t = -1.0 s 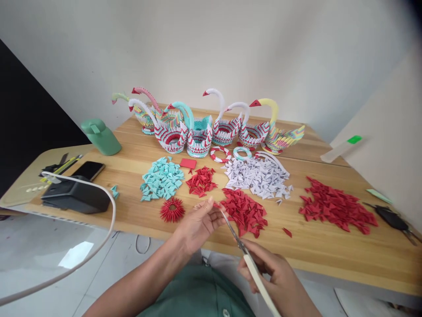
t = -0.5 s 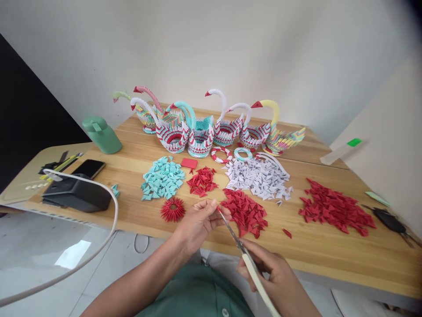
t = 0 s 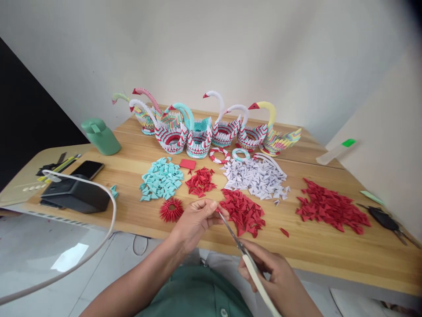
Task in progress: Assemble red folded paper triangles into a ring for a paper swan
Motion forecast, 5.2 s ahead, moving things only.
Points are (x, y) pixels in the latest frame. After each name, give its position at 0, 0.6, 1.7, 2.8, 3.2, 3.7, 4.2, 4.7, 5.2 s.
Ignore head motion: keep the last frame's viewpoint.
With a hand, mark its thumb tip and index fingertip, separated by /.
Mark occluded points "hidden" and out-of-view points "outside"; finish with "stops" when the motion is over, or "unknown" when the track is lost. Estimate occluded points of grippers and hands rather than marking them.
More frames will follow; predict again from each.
red folded paper triangle: (218, 210) (218, 208) (220, 209) (223, 213) (224, 213) (222, 209) (223, 210) (225, 213) (222, 210)
left hand: (219, 202)/(218, 212) (222, 201)/(218, 209) (224, 201)/(220, 209) (229, 206)/(224, 211) (229, 206)/(223, 212) (226, 201)/(221, 210) (228, 202)/(222, 211) (230, 205)/(224, 211) (226, 202)/(222, 211)
right hand: (241, 265)/(230, 245) (241, 262)/(235, 240) (240, 263)/(236, 241) (249, 260)/(240, 237) (237, 264)/(231, 243) (243, 268)/(234, 242) (244, 267)/(235, 243) (248, 263)/(243, 239) (243, 266)/(234, 244)

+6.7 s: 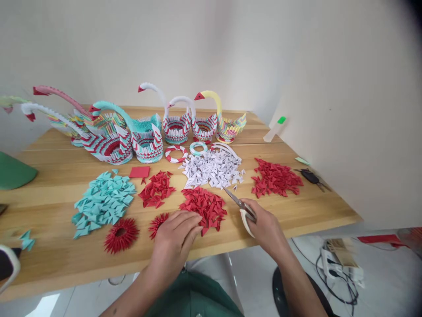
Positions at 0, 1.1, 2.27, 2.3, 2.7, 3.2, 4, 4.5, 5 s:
white-handled scissors: (243, 208) (209, 223) (200, 231) (201, 230) (217, 253) stops
red folded paper triangle: hidden (197, 228) (189, 242) (188, 238) (176, 218) stops
left hand: (201, 225)/(207, 222) (195, 225)/(197, 228) (192, 226)/(194, 225) (190, 225)/(193, 225) (176, 211)/(181, 215) (175, 212)/(178, 216) (180, 215)/(185, 216) (176, 210)/(181, 213) (178, 211)/(184, 212)
right hand: (240, 213)/(237, 203) (211, 228)/(200, 210) (214, 233)/(192, 215) (214, 233)/(195, 213) (211, 269)/(204, 237) (209, 272)/(201, 241) (206, 264)/(200, 239) (207, 269)/(202, 241) (208, 264)/(204, 239)

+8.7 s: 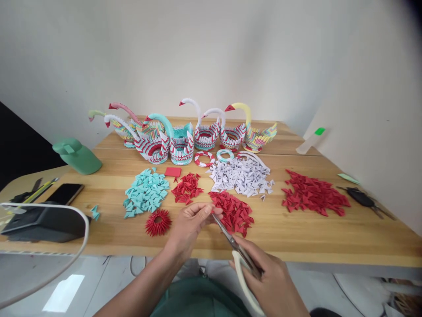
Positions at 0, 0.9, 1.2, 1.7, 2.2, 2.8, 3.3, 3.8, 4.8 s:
white-handled scissors: (238, 252) (239, 253) (238, 252) (237, 252) (241, 256) (240, 255) (239, 255) (238, 256) (285, 212)
red folded paper triangle: (213, 211) (208, 209) (208, 208) (213, 215) (208, 208) (209, 211) (209, 211) (211, 215) (190, 250)
left hand: (215, 206)/(215, 209) (210, 202)/(210, 207) (210, 204)/(212, 208) (216, 209)/(218, 214) (209, 202)/(211, 207) (211, 205)/(214, 209) (211, 204)/(214, 209) (214, 209)/(215, 212) (192, 242)/(197, 238)
right hand: (236, 260)/(229, 237) (233, 264)/(228, 240) (232, 264)/(227, 241) (232, 261)/(228, 239) (234, 267)/(229, 244) (234, 267)/(228, 245) (234, 267)/(229, 244) (231, 266)/(226, 245) (292, 217)/(289, 211)

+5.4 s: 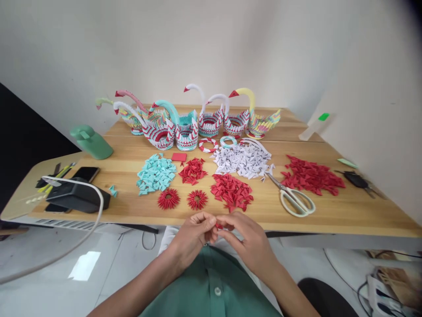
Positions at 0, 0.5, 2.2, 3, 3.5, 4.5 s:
red folded paper triangle: (218, 226) (209, 226) (245, 183) stops
red folded paper triangle: hidden hidden hidden (221, 204) (215, 191) hidden
left hand: (217, 218)/(214, 227) (207, 217)/(207, 228) (177, 225)/(196, 210) (221, 196)/(220, 210) (220, 201)/(224, 213) (197, 250)/(200, 255)
right hand: (220, 227)/(215, 222) (211, 224)/(208, 229) (246, 184)/(242, 184) (223, 199)/(222, 205) (224, 193)/(218, 194) (200, 232)/(201, 223)

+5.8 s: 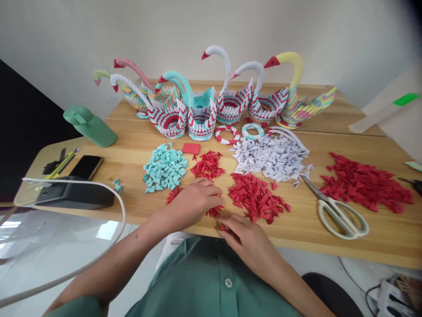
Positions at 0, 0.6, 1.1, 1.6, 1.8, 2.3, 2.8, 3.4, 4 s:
red folded paper triangle: (223, 227) (222, 213) (222, 208) (221, 203) (229, 205) (240, 211) (236, 213) (222, 206) (222, 204)
right hand: (223, 229)/(214, 222) (227, 217)/(221, 211) (225, 210)/(222, 208) (225, 208)/(219, 195) (229, 207)/(225, 206) (241, 214)/(236, 211) (244, 214)/(236, 216) (233, 208)/(226, 213) (225, 206)/(222, 204)

